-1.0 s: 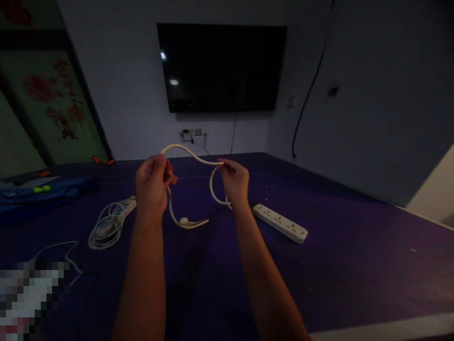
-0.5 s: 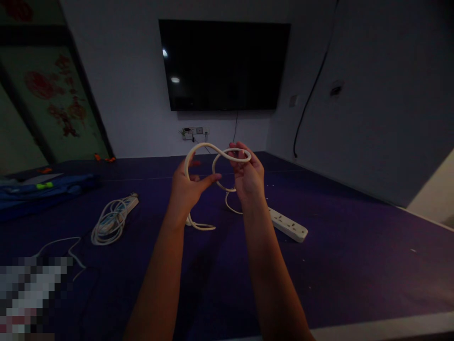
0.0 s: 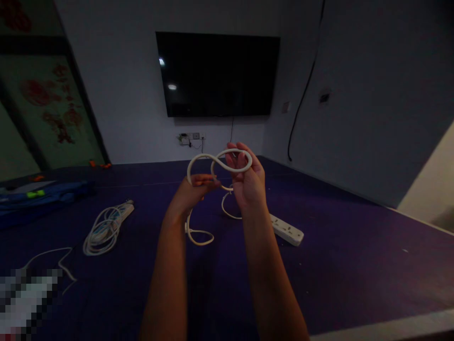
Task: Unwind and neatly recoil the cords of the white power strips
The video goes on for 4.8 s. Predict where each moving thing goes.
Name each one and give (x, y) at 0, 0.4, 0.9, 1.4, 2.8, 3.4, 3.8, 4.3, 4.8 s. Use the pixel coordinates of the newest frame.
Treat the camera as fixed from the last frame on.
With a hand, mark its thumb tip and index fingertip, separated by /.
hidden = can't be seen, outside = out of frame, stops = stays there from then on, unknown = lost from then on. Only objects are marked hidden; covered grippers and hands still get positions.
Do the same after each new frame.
left hand: (222, 183)/(218, 178) (221, 176)/(220, 185) (167, 157)/(174, 168) (177, 157)/(179, 163) (175, 156)/(177, 160) (140, 157)/(170, 158) (101, 159)/(146, 157) (101, 163)/(150, 154) (111, 160)/(138, 145)
right hand: (239, 152)/(233, 142) (240, 152)/(237, 136) (214, 188)/(216, 184) (208, 214)/(203, 211) (231, 180)/(225, 178) (228, 212)/(219, 195) (207, 214)/(208, 203) (211, 236)/(210, 229) (200, 219)/(201, 220)

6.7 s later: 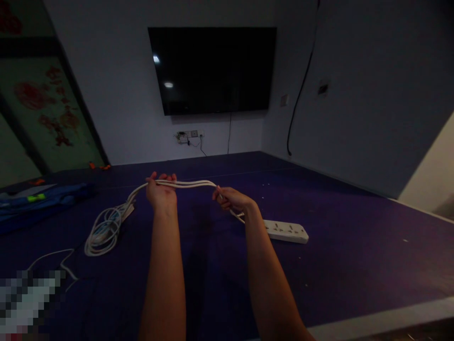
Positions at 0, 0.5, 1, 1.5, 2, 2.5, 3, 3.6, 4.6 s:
white power strip with thick cord: (282, 230) (279, 230) (279, 230) (275, 220) (275, 218) (274, 221) (274, 221) (275, 222) (276, 226)
left hand: (146, 177)/(155, 173) (145, 165)/(154, 167) (156, 168)/(161, 178) (173, 184)/(169, 196) (199, 209)/(191, 209) (202, 192)/(198, 187) (220, 185)/(213, 176) (218, 193)/(211, 184) (231, 202)/(226, 194)
right hand: (215, 190)/(214, 200) (211, 232)/(209, 229) (214, 227)/(214, 227) (213, 199)/(218, 200) (213, 189)/(216, 189) (214, 189)/(219, 203) (218, 188)/(222, 198) (222, 184)/(226, 197) (225, 189)/(225, 196)

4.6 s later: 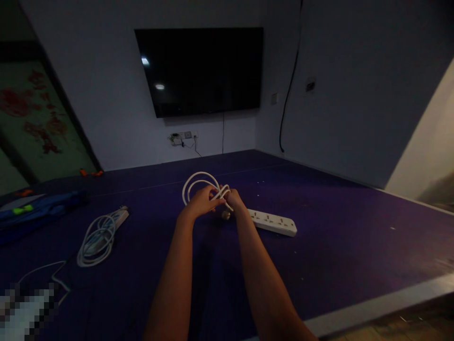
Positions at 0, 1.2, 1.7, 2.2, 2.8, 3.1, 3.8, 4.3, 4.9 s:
left hand: (226, 201)/(221, 194) (222, 182)/(228, 186) (215, 187)/(222, 194) unknown
right hand: (220, 189)/(221, 196) (223, 188)/(222, 193) (224, 185)/(224, 196) (225, 185)/(220, 196) (216, 204)/(213, 200) (215, 201)/(210, 187) (207, 183)/(205, 187) (204, 195)/(199, 190) (209, 182)/(209, 182)

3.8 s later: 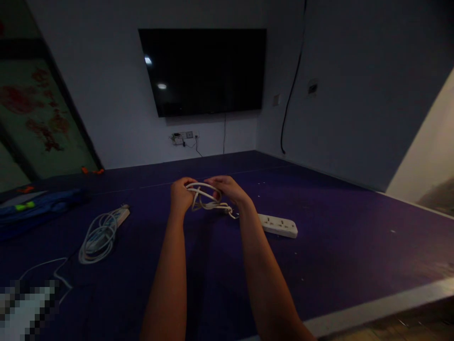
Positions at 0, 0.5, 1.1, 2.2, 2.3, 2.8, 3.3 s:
left hand: (195, 190)/(198, 185) (197, 191)/(197, 192) (203, 188)/(202, 186) (226, 197)/(211, 175) (225, 197)/(212, 177) (222, 191)/(210, 180) (216, 187)/(208, 178)
right hand: (208, 183)/(206, 187) (206, 195)/(200, 190) (210, 182)/(210, 183) (212, 170)/(214, 172) (215, 168)/(217, 170) (208, 173)/(211, 174) (203, 170)/(206, 171)

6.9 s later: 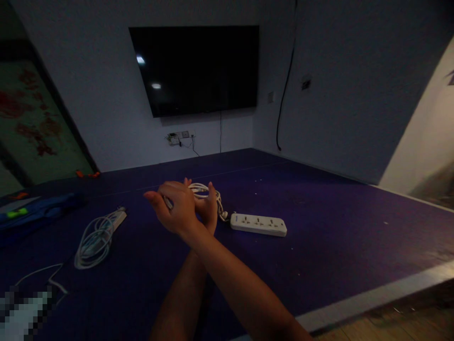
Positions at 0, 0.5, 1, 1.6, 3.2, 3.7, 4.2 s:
white power strip with thick cord: (258, 224) (258, 223) (263, 225) (262, 224) (171, 208) (145, 210) (139, 218)
right hand: (135, 198)/(154, 210) (132, 200)/(150, 219) (200, 154)/(193, 173) (285, 194)/(280, 203) (175, 198)/(168, 209) (192, 226)/(192, 219) (191, 228)/(191, 223)

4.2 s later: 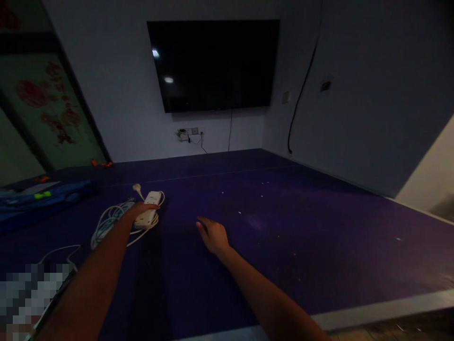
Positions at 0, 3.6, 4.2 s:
white power strip with thick cord: (148, 209) (137, 214) (137, 214)
right hand: (197, 225)/(196, 219) (215, 211)/(211, 219) (210, 214)/(211, 225)

